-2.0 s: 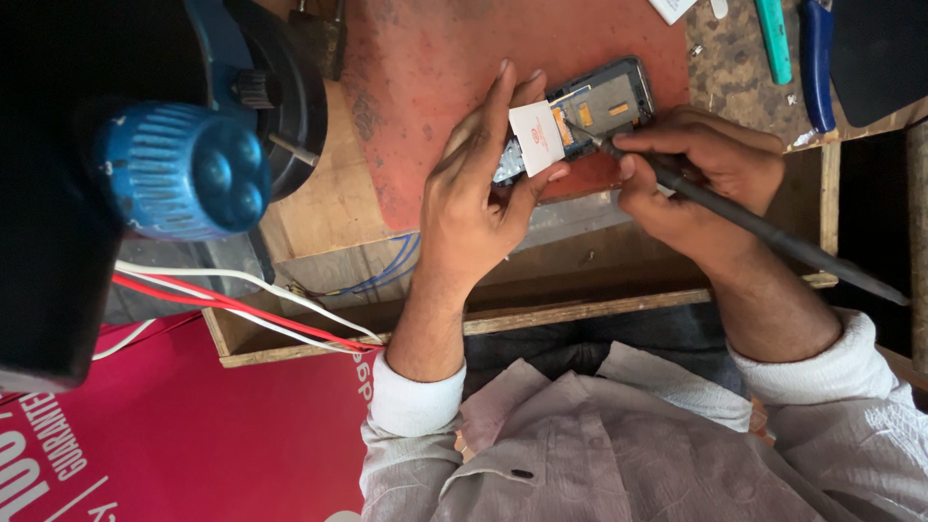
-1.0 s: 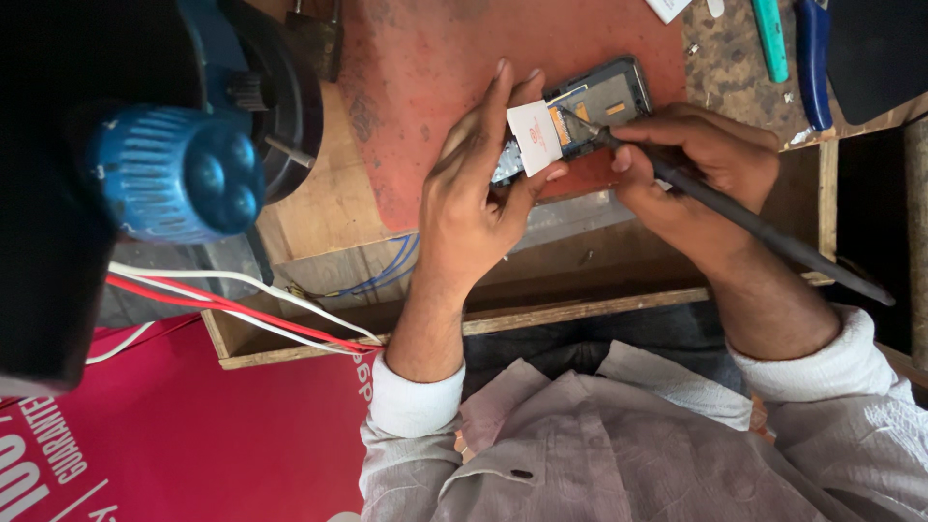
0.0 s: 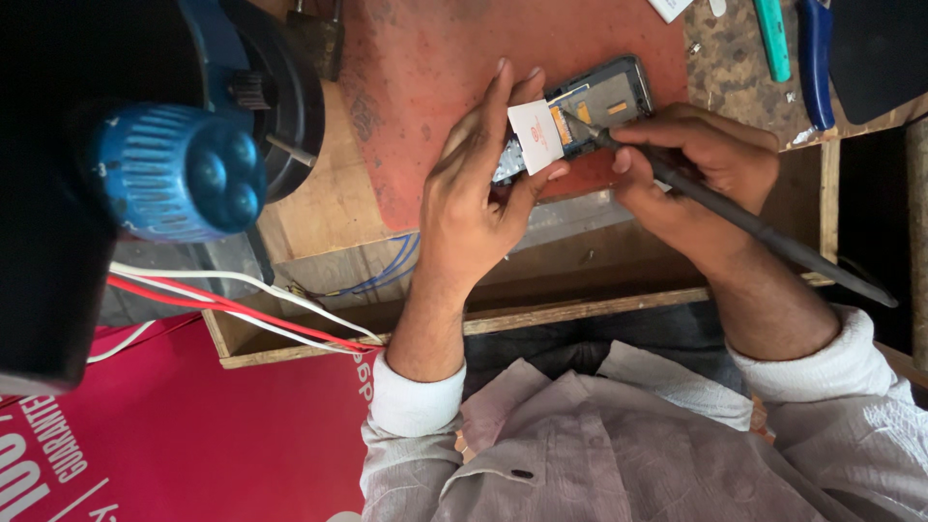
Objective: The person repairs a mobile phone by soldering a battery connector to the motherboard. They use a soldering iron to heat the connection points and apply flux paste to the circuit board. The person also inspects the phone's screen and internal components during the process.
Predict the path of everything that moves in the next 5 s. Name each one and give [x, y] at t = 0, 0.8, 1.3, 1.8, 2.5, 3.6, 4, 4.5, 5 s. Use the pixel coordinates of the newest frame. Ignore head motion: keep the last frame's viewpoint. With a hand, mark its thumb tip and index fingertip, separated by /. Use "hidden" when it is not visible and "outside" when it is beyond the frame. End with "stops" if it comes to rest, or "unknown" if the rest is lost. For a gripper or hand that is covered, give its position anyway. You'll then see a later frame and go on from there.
black soldering iron: [715, 203] [715, 207] [716, 207] [716, 208] [718, 213] [718, 220] [716, 223] [727, 232] [728, 233]
right hand: [612, 153]/[625, 136] [612, 157]/[622, 135] [618, 157]/[625, 140] [620, 156]/[629, 139] [615, 161]/[625, 139] [619, 166]/[628, 146] [618, 167]/[627, 146] [620, 175]/[624, 155] [625, 178]/[628, 158]

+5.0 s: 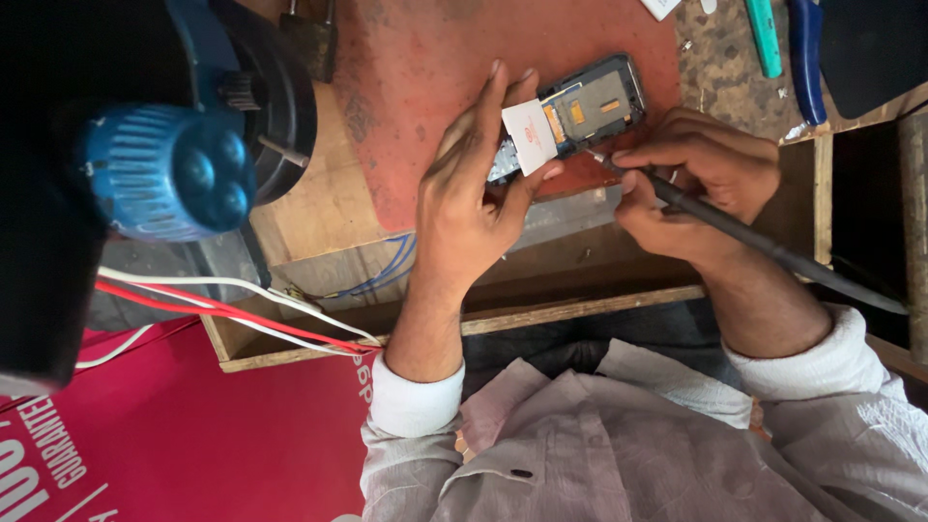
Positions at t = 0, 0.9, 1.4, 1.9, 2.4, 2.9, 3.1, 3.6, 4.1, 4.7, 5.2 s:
black keypad mobile phone: [563, 119] [570, 143] [580, 159] [581, 155] [585, 147] [594, 151] [586, 151] [496, 244] [504, 307] [542, 345] [552, 352]
black soldering iron: [729, 226] outside outside outside hidden hidden hidden hidden hidden hidden hidden
white phone battery: [660, 7] [660, 7] [660, 7] [660, 7] [660, 7] [660, 7] [660, 7] [659, 119] [659, 227] [572, 342] [556, 353]
left hand: [553, 160]/[494, 63] [561, 173]/[525, 93] [576, 185]/[569, 126] [577, 197]/[578, 139] [573, 186]/[580, 140] [585, 194]/[585, 124] [582, 196]/[575, 130] [476, 289]/[484, 223] [470, 346]/[500, 273] [503, 382]/[538, 337] [538, 383]/[540, 318]
right hand: [624, 171]/[627, 151] outside outside outside outside outside outside unknown

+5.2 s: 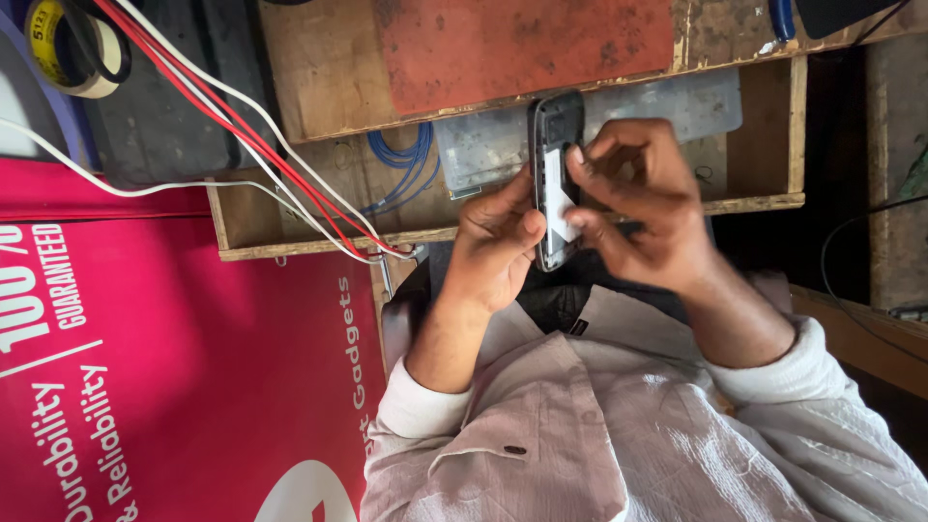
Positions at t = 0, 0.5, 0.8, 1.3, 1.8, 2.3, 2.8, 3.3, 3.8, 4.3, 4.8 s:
black keypad mobile phone: [555, 180] [583, 165] [588, 169] [584, 175] [584, 157] [599, 132] [625, 155] [622, 161] [624, 162] [627, 167] [615, 149]
left hand: [540, 216]/[545, 164] [571, 208]/[544, 143] [575, 210]/[541, 146] [574, 202]/[538, 129] [571, 183]/[554, 121] [575, 170]/[584, 132] [606, 259]/[623, 273] [606, 271]/[623, 282] [607, 267]/[626, 283] [616, 271]/[633, 281] [588, 167]/[555, 114]
right hand: [559, 211]/[564, 156] [617, 210]/[589, 162] [614, 209]/[587, 172] [611, 214]/[584, 185] [610, 195]/[582, 152] [626, 177]/[595, 141] [656, 193]/[627, 166] [658, 196]/[625, 176] [661, 201]/[629, 174] [660, 206]/[630, 188] [639, 196]/[607, 155]

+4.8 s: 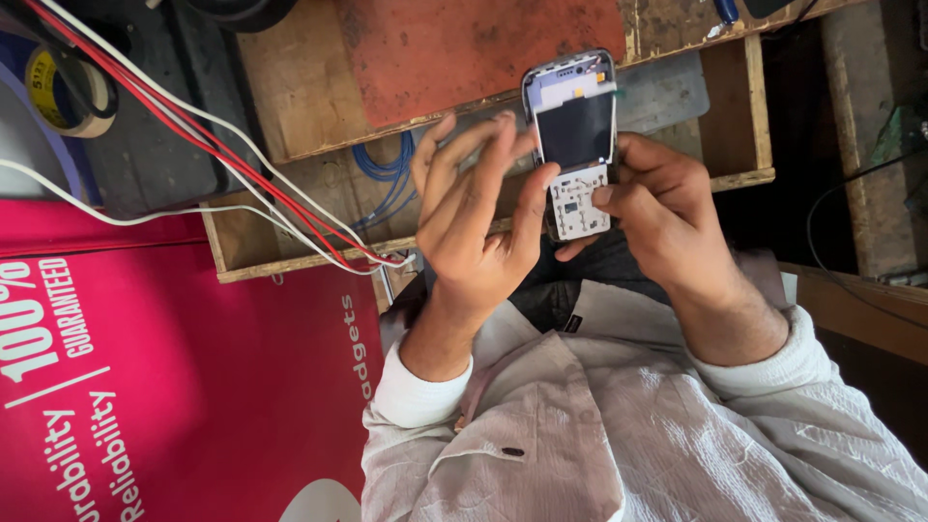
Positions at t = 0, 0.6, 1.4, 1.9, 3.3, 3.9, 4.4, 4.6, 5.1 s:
black keypad mobile phone: [574, 148] [562, 148] [575, 154] [582, 153] [601, 166] [606, 173] [610, 179] [596, 168] [582, 156]
left hand: [548, 167]/[508, 120] [570, 193]/[539, 108] [585, 195]/[539, 127] [591, 185]/[531, 97] [592, 289]/[590, 283] [595, 298]/[605, 292] [598, 308]/[611, 304] [572, 231]/[574, 217] [562, 179]/[524, 127]
right hand: [605, 191]/[571, 154] [593, 193]/[566, 160] [606, 192]/[585, 167] [612, 193]/[585, 161] [632, 193]/[589, 170] [637, 205]/[592, 170] [645, 215]/[598, 185] [644, 222]/[598, 185] [612, 209]/[579, 156]

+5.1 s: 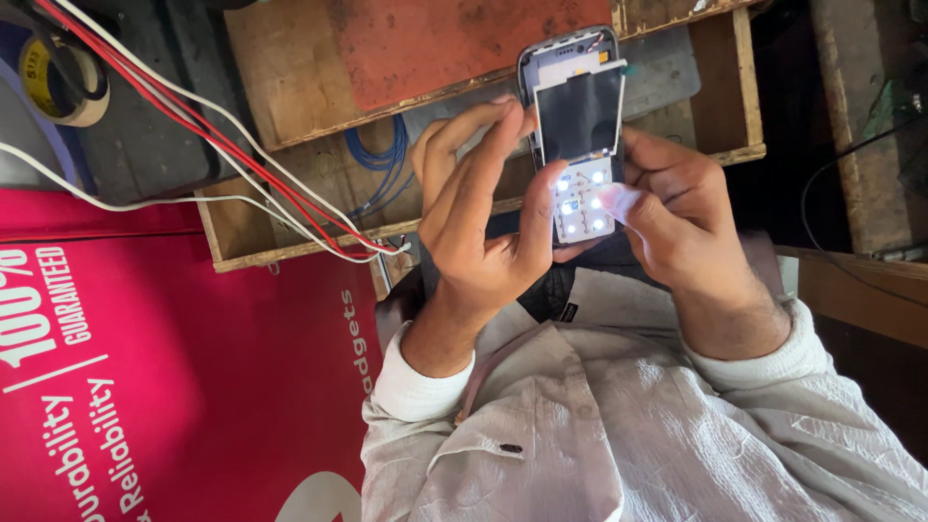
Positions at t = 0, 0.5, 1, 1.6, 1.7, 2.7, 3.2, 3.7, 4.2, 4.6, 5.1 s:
black keypad mobile phone: [577, 139] [454, 109] [370, 111] [476, 111] [519, 116] [544, 75] [537, 81] [539, 75] [551, 85] [560, 86] [587, 75]
left hand: [556, 163]/[515, 107] [439, 125]/[381, 97] [315, 98]/[256, 81] [403, 88]/[344, 75] [443, 104]/[391, 87] [521, 64]/[498, 31] [513, 67]/[487, 35] [516, 72]/[491, 36] [524, 101]/[492, 62] [544, 113]/[509, 65] [565, 166]/[571, 152]
right hand: [609, 194]/[575, 140] [511, 148]/[458, 86] [407, 92]/[372, 89] [564, 81]/[535, 76] [616, 91]/[588, 87] [572, 80]/[539, 48] [562, 83]/[524, 69] [569, 96]/[534, 61] [586, 130]/[556, 80] [598, 136]/[572, 84] [629, 130]/[603, 63]

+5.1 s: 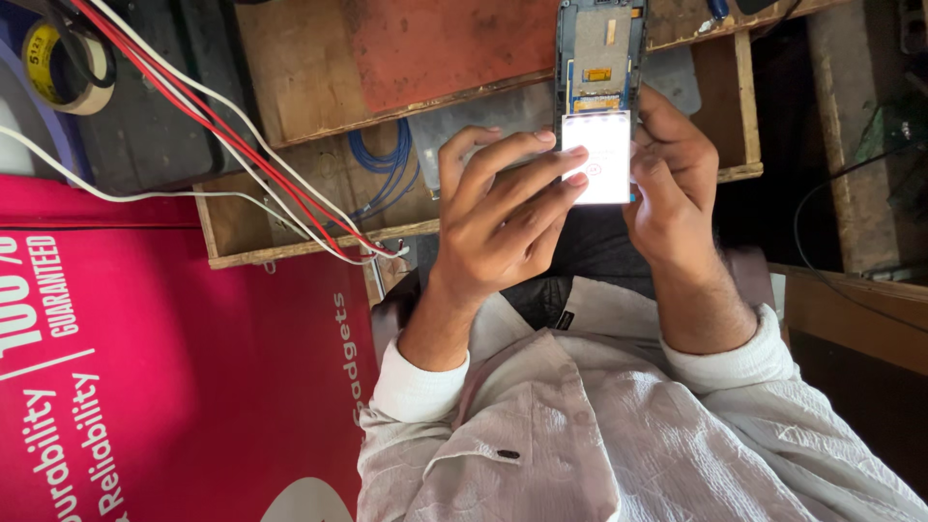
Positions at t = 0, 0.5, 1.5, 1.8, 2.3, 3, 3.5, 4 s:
black keypad mobile phone: [597, 101] [600, 99] [613, 100] [614, 102] [617, 107] [613, 117] [635, 135] [645, 140]
left hand: [574, 188]/[582, 176] [560, 196]/[577, 185] [554, 190]/[568, 182] [555, 194]/[569, 186] [561, 196]/[572, 189] [599, 221]/[591, 195] [628, 243]/[628, 227] [642, 244]/[640, 223]
right hand: [635, 155]/[612, 90] [649, 167]/[614, 85] [648, 174]/[621, 86] [642, 175]/[616, 86] [647, 176]/[618, 88] [653, 180]/[621, 104] [668, 184]/[623, 115] [681, 191]/[634, 117]

